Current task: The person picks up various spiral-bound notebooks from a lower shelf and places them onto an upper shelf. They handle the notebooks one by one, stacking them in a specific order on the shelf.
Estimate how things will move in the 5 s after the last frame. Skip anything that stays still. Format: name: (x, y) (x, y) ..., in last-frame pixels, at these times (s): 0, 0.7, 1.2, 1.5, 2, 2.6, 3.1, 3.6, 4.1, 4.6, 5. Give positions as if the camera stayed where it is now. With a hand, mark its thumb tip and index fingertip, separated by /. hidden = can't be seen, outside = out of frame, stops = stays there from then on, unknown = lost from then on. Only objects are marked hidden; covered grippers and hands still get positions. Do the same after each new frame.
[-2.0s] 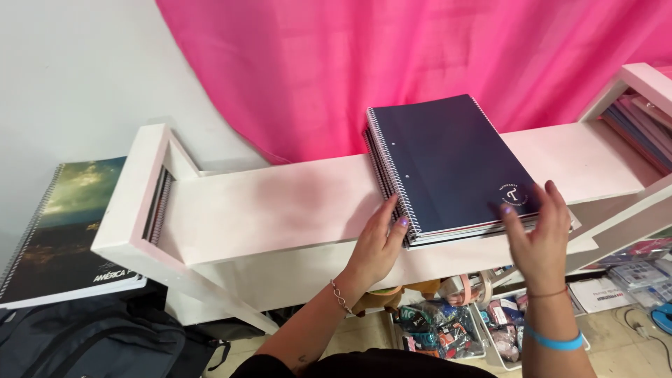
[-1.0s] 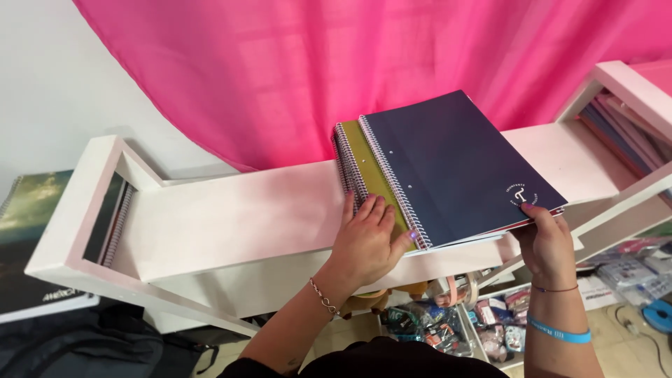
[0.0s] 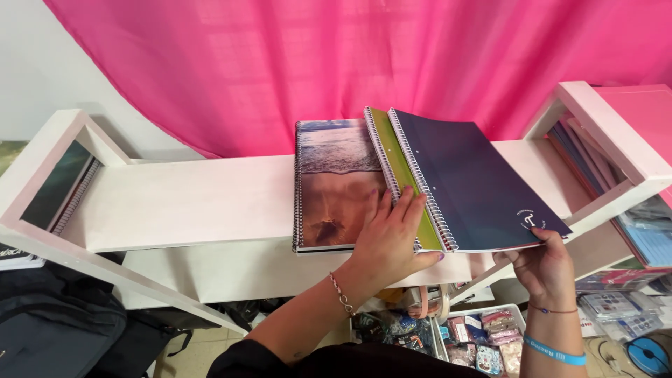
navy blue spiral notebook: (470, 178) (423, 181) stops
olive green spiral notebook: (401, 173) (368, 182) stops
beach waves cover notebook: (338, 184) (338, 184) (354, 183) (332, 186) (127, 238) (108, 201) (113, 196) stops
golden sun and water cover notebook: hidden hidden hidden (404, 176) (404, 176) (404, 176) (404, 176) (404, 176) (375, 196) (307, 222) (223, 217)
left hand: (441, 257)/(421, 194) (332, 195)/(314, 188) (317, 194)/(302, 186) (308, 211)/(303, 181) (107, 266)/(123, 260) (108, 259)/(122, 269) (106, 252)/(129, 262) (217, 276)/(229, 285) (288, 247)/(305, 271) (236, 253)/(245, 237) (151, 257)/(161, 251)
right hand: (531, 231)/(518, 225) (540, 247)/(511, 251) (396, 261)/(401, 227) (387, 256)/(389, 227) (216, 282)/(196, 270) (193, 252)/(170, 242) (194, 249)/(176, 236) (264, 265)/(264, 229) (307, 269)/(299, 251) (284, 283)/(276, 260) (231, 278)/(216, 257)

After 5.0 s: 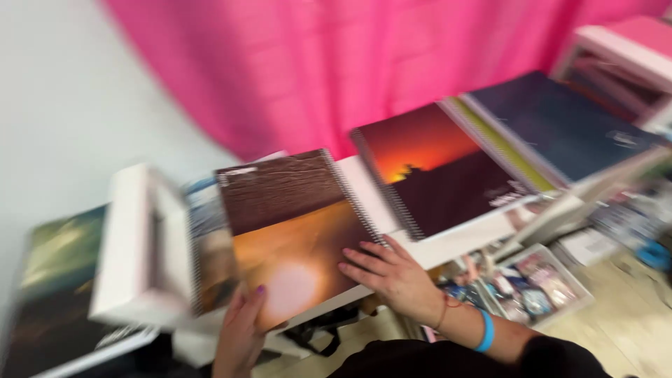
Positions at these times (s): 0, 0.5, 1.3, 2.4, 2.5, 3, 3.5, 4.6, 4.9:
golden sun and water cover notebook: (296, 233) (264, 220) (248, 225) (243, 230) (243, 230) (243, 230) (243, 230) hidden hidden
red sunset silhouette cover notebook: (439, 168) (439, 168) (439, 168) (435, 185) (429, 192) (315, 207) (259, 234) (235, 227) (232, 229)
left hand: (260, 291)/(263, 282) (224, 334)/(206, 308) (225, 331)/(217, 316) (396, 243)/(397, 243) (399, 239)/(401, 245) (272, 275)/(262, 249) (200, 318)/(206, 292) (211, 335)/(175, 326) (215, 331)/(178, 321)
right hand: (364, 280)/(341, 266) (321, 268)/(293, 253) (305, 280)/(287, 267) (427, 261)/(415, 243) (421, 271)/(409, 253) (378, 262)/(355, 252) (327, 272)/(293, 266) (285, 278)/(296, 221) (293, 254)/(299, 205)

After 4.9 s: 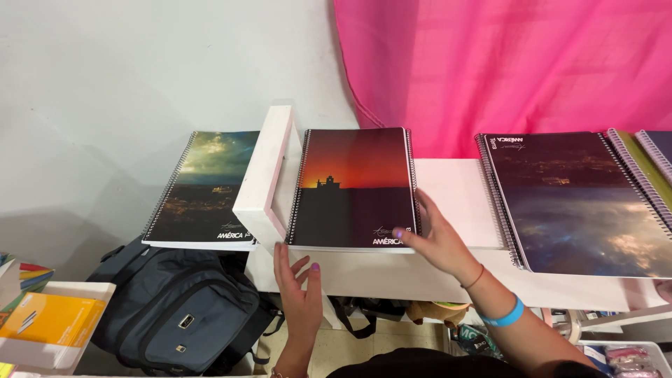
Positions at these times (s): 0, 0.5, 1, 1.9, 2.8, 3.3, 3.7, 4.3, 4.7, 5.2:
dark landscape and blue clouds cover notebook: (575, 200) (575, 200) (580, 208) (401, 199) (350, 187) (352, 189) (352, 189) (352, 189) (352, 189) hidden
monochrome cabin cover notebook: hidden hidden hidden (566, 200) (566, 200) (566, 200) (563, 211) (485, 199) (372, 201) (349, 182)
left hand: (312, 267)/(285, 245) (331, 269)/(303, 244) (491, 281)/(504, 292) (350, 239)/(353, 226) (296, 267)/(292, 246) (384, 274)/(393, 270) (508, 254)/(504, 255) (442, 244)/(438, 211) (297, 235)/(321, 227) (283, 267)/(277, 248)
right hand: (399, 231)/(417, 189) (402, 235)/(408, 202) (560, 283)/(546, 255) (467, 258)/(440, 243) (382, 256)/(376, 228) (489, 281)/(499, 229) (541, 287)/(538, 263) (545, 290)/(534, 268) (432, 257)/(411, 243) (386, 243)/(373, 220)

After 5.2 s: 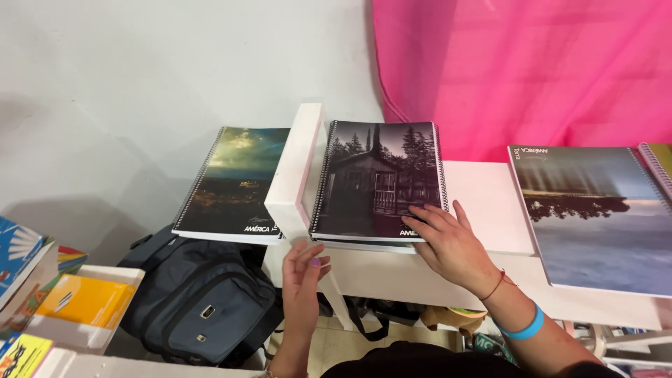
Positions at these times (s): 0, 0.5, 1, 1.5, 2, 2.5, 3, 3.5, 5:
olive green spiral notebook: (659, 166) (659, 166) (659, 166) (659, 166) (659, 166) (659, 166) (659, 166) (659, 166) outside
lake reflection cover notebook: (595, 215) (595, 215) (589, 231) (537, 215) (393, 186) (377, 182) stops
left hand: (313, 262)/(307, 244) (356, 267)/(359, 256) (521, 270)/(523, 276) (510, 271)/(492, 240) (326, 245)/(326, 228) (318, 265)/(328, 255) (347, 261)/(355, 256) (583, 308)/(586, 307) outside
right hand: (418, 244)/(405, 220) (425, 263)/(425, 225) (590, 295)/(565, 274) (630, 294)/(624, 270) (450, 217)/(452, 197) (429, 218)/(430, 198) (445, 220)/(454, 197) outside outside

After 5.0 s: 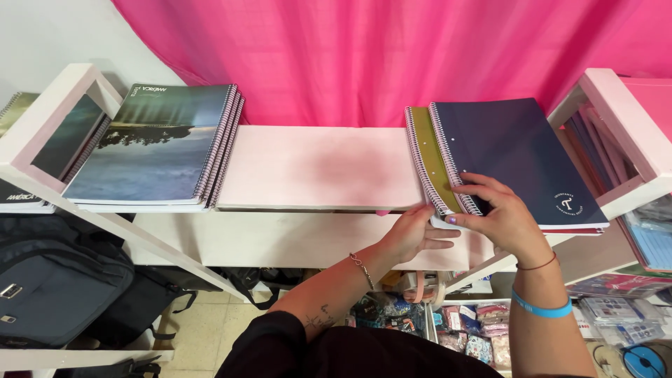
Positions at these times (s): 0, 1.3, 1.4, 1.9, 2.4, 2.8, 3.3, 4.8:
navy blue spiral notebook: (511, 160) (477, 168) (467, 148) (477, 39) (457, 171) (462, 168) stops
olive green spiral notebook: (433, 160) (410, 170) (425, 157) (455, 114) (384, 182) (367, 183) stops
red spiral notebook: (572, 231) (551, 250) (547, 248) (533, 242) (520, 238) (502, 246) stops
stormy sea cover notebook: hidden (401, 196) (405, 189) (332, 201) (297, 215) (266, 244) (152, 107) (114, 161)
left hand: (437, 202)/(444, 206) (383, 210)/(384, 205) (363, 208)/(369, 205) (276, 223)/(285, 211) (238, 244)/(249, 232) (179, 235)/(198, 211) (232, 231)/(220, 160) (72, 215)/(72, 185)
right hand: (451, 220)/(454, 188) (461, 208)/(466, 181) (478, 203)/(484, 168) (544, 134)/(563, 113) (425, 234)/(426, 211) (354, 241)/(348, 206) (243, 242)/(236, 205) (165, 215)/(146, 203)

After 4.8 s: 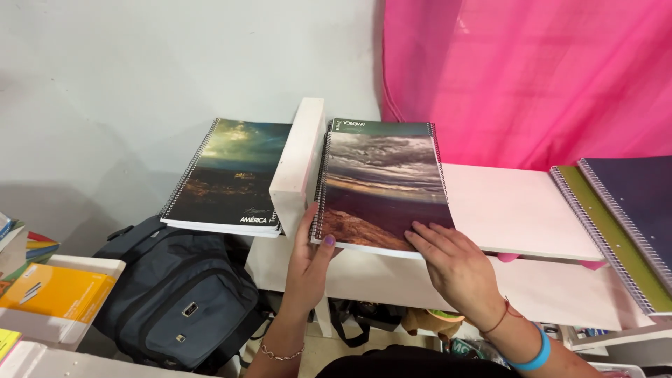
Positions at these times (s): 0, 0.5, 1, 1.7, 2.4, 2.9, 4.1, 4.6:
navy blue spiral notebook: (640, 210) (640, 210) (640, 210) (640, 210) (640, 210) (626, 242) (427, 199) (434, 182)
stormy sea cover notebook: (382, 191) (386, 171) (380, 178) (367, 179) (335, 173) stops
left hand: (326, 240)/(312, 210) (341, 218)/(342, 194) (360, 251)/(324, 220) (411, 288)/(415, 278) (634, 280)/(633, 269) (628, 261)/(618, 243) (328, 252)/(390, 234) (410, 262)/(408, 271)
right hand: (425, 248)/(407, 235) (429, 236)/(411, 212) (428, 227)/(443, 190) (413, 246)/(443, 192) (659, 303)/outside (638, 319)/(641, 295) (528, 202)/(511, 178) (541, 153)/(521, 149)

